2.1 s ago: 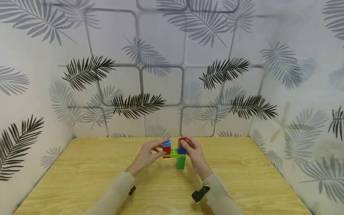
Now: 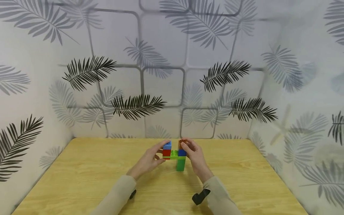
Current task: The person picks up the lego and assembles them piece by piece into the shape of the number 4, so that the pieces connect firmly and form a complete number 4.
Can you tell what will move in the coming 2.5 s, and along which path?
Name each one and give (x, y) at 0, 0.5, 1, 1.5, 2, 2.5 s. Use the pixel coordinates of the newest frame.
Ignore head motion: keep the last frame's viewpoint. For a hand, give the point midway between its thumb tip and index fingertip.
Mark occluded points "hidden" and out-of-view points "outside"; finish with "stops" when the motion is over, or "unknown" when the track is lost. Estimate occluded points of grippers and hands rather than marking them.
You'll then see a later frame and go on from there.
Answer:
multicolored lego number 4: (176, 156) (176, 157) (173, 157) (171, 156) (168, 157) (167, 158)
left hand: (169, 147) (169, 147) (166, 146) (164, 142) (161, 144) (159, 147)
right hand: (182, 138) (182, 138) (180, 142) (179, 144) (176, 146) (174, 149)

